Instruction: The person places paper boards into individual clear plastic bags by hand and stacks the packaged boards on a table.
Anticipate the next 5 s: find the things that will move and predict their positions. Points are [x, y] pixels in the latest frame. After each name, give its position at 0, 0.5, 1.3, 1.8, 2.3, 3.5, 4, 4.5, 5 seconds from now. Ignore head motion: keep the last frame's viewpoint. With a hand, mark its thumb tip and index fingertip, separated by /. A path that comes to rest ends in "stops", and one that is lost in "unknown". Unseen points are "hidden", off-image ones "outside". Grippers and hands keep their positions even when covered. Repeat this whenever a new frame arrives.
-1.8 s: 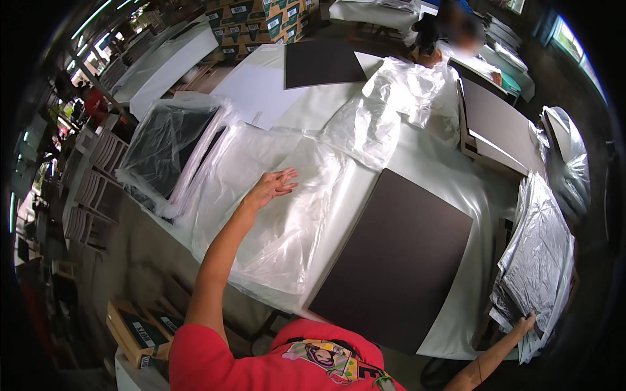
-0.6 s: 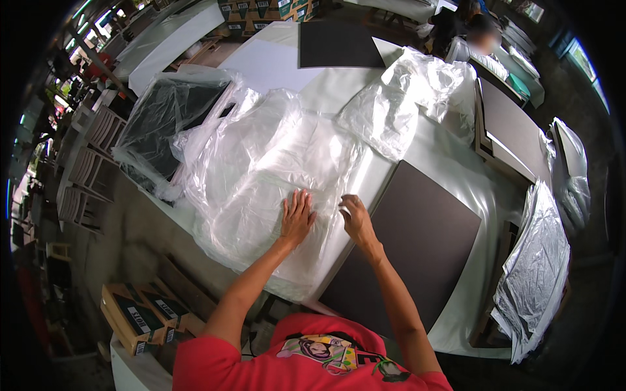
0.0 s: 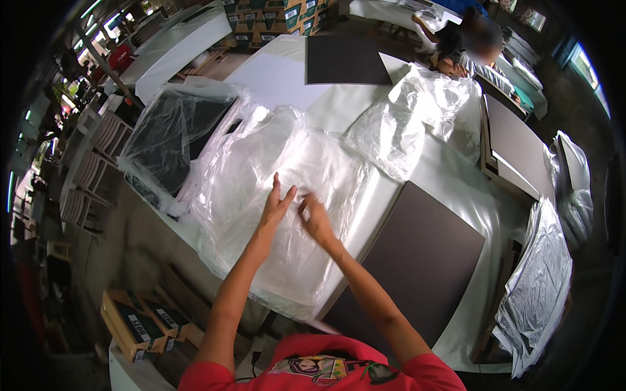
clear plastic bag: [269, 205] [274, 209] [282, 217] [266, 265] [292, 278] [385, 310] [378, 319] [389, 319] [391, 321]
left hand: [293, 187]/[278, 176] [297, 182]/[281, 179] [298, 214]/[295, 187] [221, 276]/[228, 227] [312, 252]/[323, 200] [385, 285]/[401, 280] [381, 302]/[404, 263] [380, 302]/[398, 258] [376, 308]/[394, 260]
right hand: [303, 204]/[308, 198] [290, 225]/[284, 219] [321, 209]/[322, 208] [303, 221]/[296, 208] [350, 261]/[341, 245] [393, 311]/[388, 302] [393, 317]/[390, 312] [378, 320]/[380, 315] [378, 330]/[373, 317]

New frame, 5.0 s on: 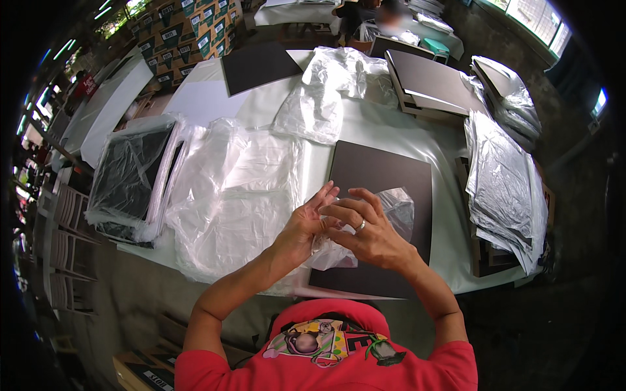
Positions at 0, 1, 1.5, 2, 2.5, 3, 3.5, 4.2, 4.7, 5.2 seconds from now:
clear plastic bag: [352, 233] [353, 233] [335, 240] [354, 234] [343, 235] [312, 235] [357, 219] [387, 187] [390, 178] [379, 172]
left hand: [332, 226]/[332, 186] [340, 236]/[349, 229] [326, 229]/[336, 220] [305, 214]/[306, 202] [266, 183]/[266, 192] [307, 186]/[332, 160] [289, 190]/[316, 172] [266, 152]/[278, 138] [297, 151]/[311, 146] [321, 157]/[319, 161]
right hand: [343, 243]/[331, 230] [355, 247]/[351, 234] [371, 217]/[377, 195] [400, 206]/[407, 203] [424, 210]/[407, 215] [395, 264]/[383, 263] [409, 247]/[395, 244] [443, 212]/[430, 206] [481, 210]/[468, 204] [432, 181]/[430, 168]

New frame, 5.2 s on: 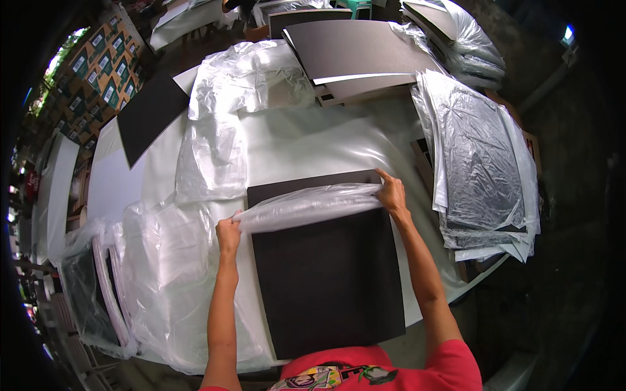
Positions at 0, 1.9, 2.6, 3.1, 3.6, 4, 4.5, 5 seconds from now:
black paper board: [326, 264] [323, 261] [349, 281] [322, 293] [356, 280] [496, 149] [476, 171] [451, 277]
clear plastic bag: [311, 206] [314, 213] [351, 270] [320, 305] [350, 293] [496, 150] [476, 172] [451, 277]
clear plastic bag: hidden hidden hidden hidden [173, 315] [173, 315] [168, 300] outside
left hand: [237, 215]/[238, 217] [237, 254]/[249, 245] [286, 276]/[284, 257] [250, 357]/[243, 342] [288, 390]/[285, 379] [151, 233]/[120, 206] [146, 235]/[146, 230] [120, 330]/[105, 294]
right hand: [384, 190]/[378, 173] [403, 223]/[404, 223] [432, 298]/[427, 291] [395, 364]/[395, 362] [384, 335]/[398, 323] [522, 244]/[529, 237] [476, 222]/[492, 216] [207, 302]/[190, 242]

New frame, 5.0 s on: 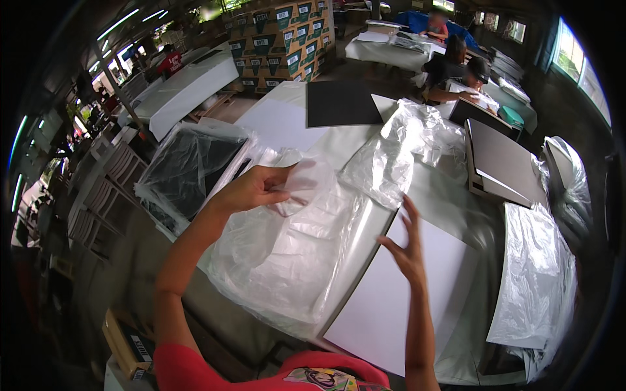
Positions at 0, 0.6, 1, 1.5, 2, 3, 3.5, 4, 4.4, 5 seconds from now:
black paper board: [530, 279] [535, 289] [552, 303] [551, 295] stops
clear plastic bag: [530, 279] [535, 289] [552, 303] [551, 295] stops
clear plastic bag: [289, 235] [305, 273] [347, 264] [377, 252] [289, 261] [265, 269] [325, 217] [440, 296] [454, 318] [415, 330]
left hand: [290, 200]/[308, 170] [275, 233]/[287, 222] [329, 217]/[339, 206] [359, 207]/[377, 186] [265, 188]/[270, 161] [280, 231]/[259, 196] [193, 175]/[192, 171] [274, 137]/[265, 120] [428, 258]/[438, 238] [396, 238]/[409, 215]
right hand: [378, 241]/[410, 198] [505, 260]/[514, 247] [536, 270]/[544, 263] [381, 244]/[392, 195] [317, 233]/[330, 196] [306, 247]/[320, 218] [484, 240]/[489, 241] [499, 268]/[512, 260] [424, 279]/[460, 251] [396, 295]/[431, 263]

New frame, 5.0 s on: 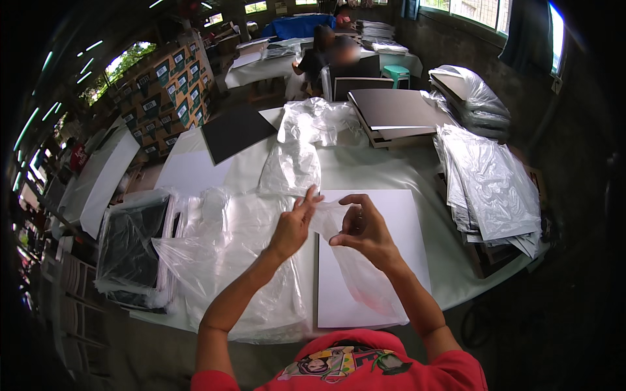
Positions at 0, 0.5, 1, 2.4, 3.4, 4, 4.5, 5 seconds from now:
clear plastic bag: [357, 254] [313, 264] [319, 270] [344, 249] [362, 223] [365, 198] [367, 208] [370, 213]
left hand: [311, 207]/[311, 184] [351, 245]/[329, 193] [272, 257]/[298, 256] [242, 205]/[253, 184] [300, 221]/[309, 209] [303, 192]/[312, 169] [315, 215]/[321, 217] [309, 243]/[320, 242]
right hand: [331, 243]/[344, 205] [355, 213]/[358, 209] [348, 248]/[351, 267] [407, 259]/[399, 261] [409, 218]/[409, 207] [421, 193]/[420, 187] [421, 194]/[415, 192] [424, 210]/[427, 204]

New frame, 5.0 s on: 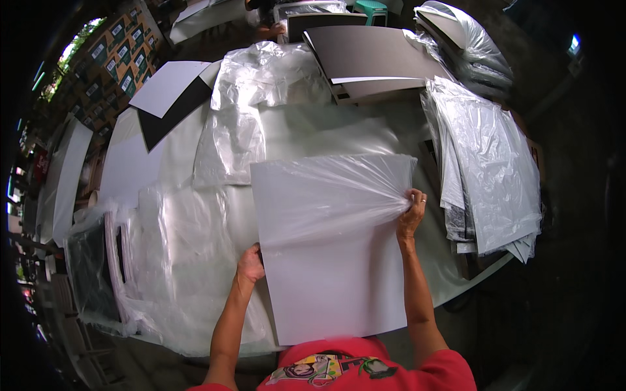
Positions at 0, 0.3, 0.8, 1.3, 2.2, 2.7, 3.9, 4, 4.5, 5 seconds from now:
white-faced paper board: [335, 249] [339, 246] [337, 259] [330, 272] [351, 246] [454, 201] [509, 173] [501, 175] stops
clear plastic bag: [335, 200] [338, 215] [336, 260] [330, 272] [351, 246] [454, 201] [509, 173] [501, 175] stops
clear plastic bag: [171, 293] [171, 293] [171, 293] [201, 318] [239, 335] [260, 314] [277, 289] [282, 284] [317, 273] [312, 310]
left hand: [261, 244]/[273, 241] [266, 280]/[273, 279] [268, 343]/[278, 338] [236, 312]/[228, 298] [225, 302]/[231, 296] [259, 279]/[264, 265] [300, 238]/[304, 229] [305, 224]/[309, 214] [298, 185]/[307, 171] [193, 274]/[208, 249]
right hand: [407, 198]/[411, 192] [414, 254]/[417, 247] [408, 330]/[407, 330] [372, 294]/[373, 287] [397, 264]/[412, 263] [521, 212]/[524, 208] [472, 158]/[474, 147] [466, 163]/[469, 151] [359, 229]/[351, 219] [363, 259]/[356, 274]

